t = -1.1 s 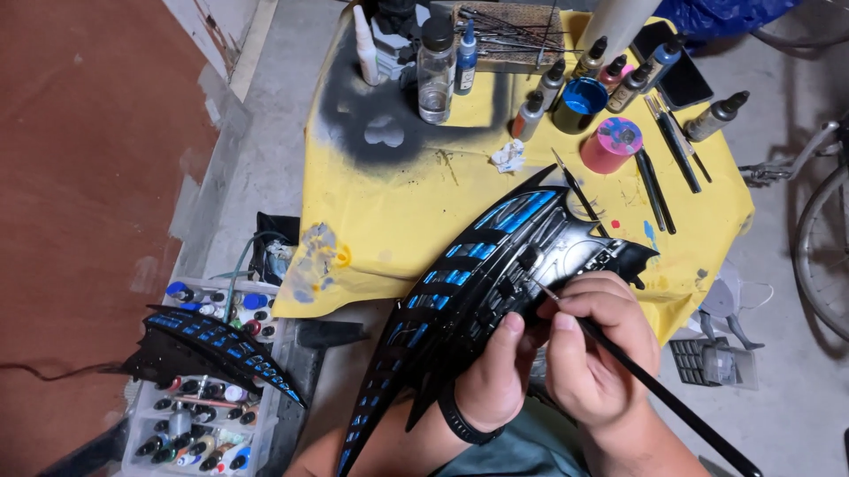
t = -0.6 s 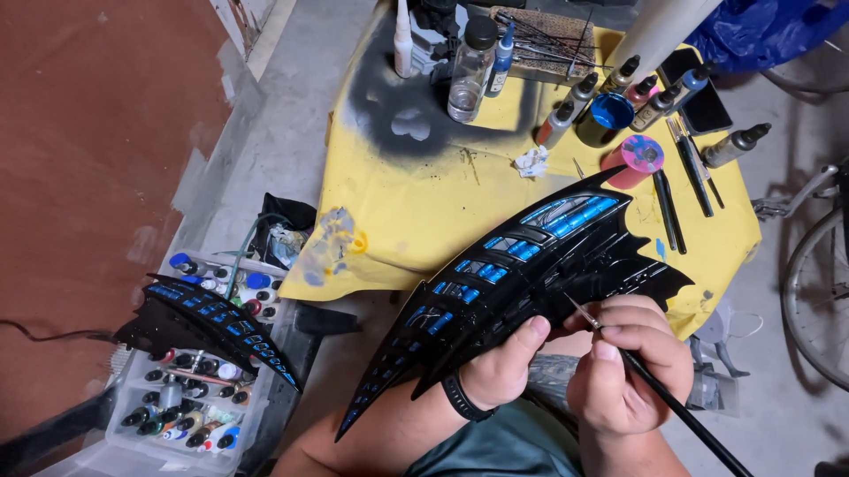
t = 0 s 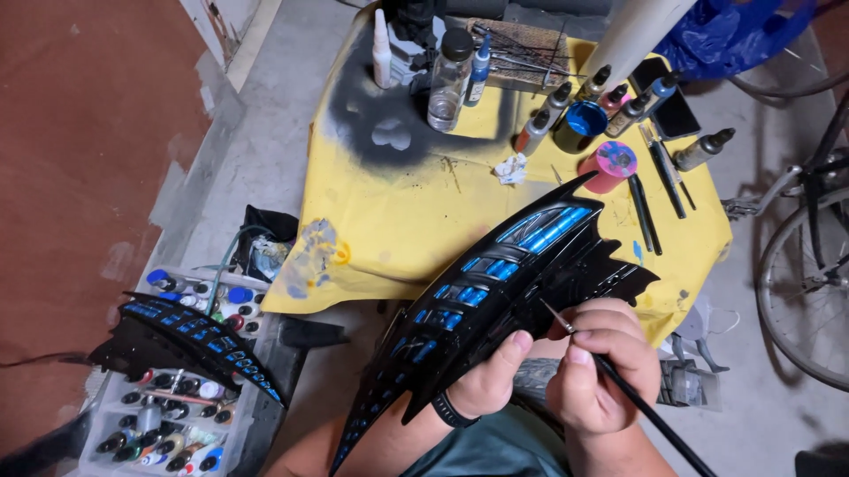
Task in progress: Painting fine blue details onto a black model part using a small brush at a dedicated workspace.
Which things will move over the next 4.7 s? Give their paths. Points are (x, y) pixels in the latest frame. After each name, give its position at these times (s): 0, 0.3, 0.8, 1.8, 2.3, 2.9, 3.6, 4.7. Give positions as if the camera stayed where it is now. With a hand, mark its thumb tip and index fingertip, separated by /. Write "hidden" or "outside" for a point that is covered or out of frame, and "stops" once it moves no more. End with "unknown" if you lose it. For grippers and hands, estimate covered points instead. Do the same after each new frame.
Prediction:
thin black paintbrush: (629, 392) (607, 388) (598, 385) (595, 384) stops
left hand: (523, 334)/(534, 292) (525, 343)/(527, 299) (524, 342)/(518, 299) (525, 342)/(531, 309) (523, 340)/(537, 309) (523, 341)/(529, 312) (523, 341)/(526, 308) (522, 339)/(527, 304)
right hand: (579, 345)/(581, 341) (570, 346)/(572, 343) (562, 340)/(566, 336) (556, 334)/(560, 331) (553, 333)/(558, 329) (553, 332)/(557, 329) (549, 334)/(555, 330) (545, 336)/(553, 330)

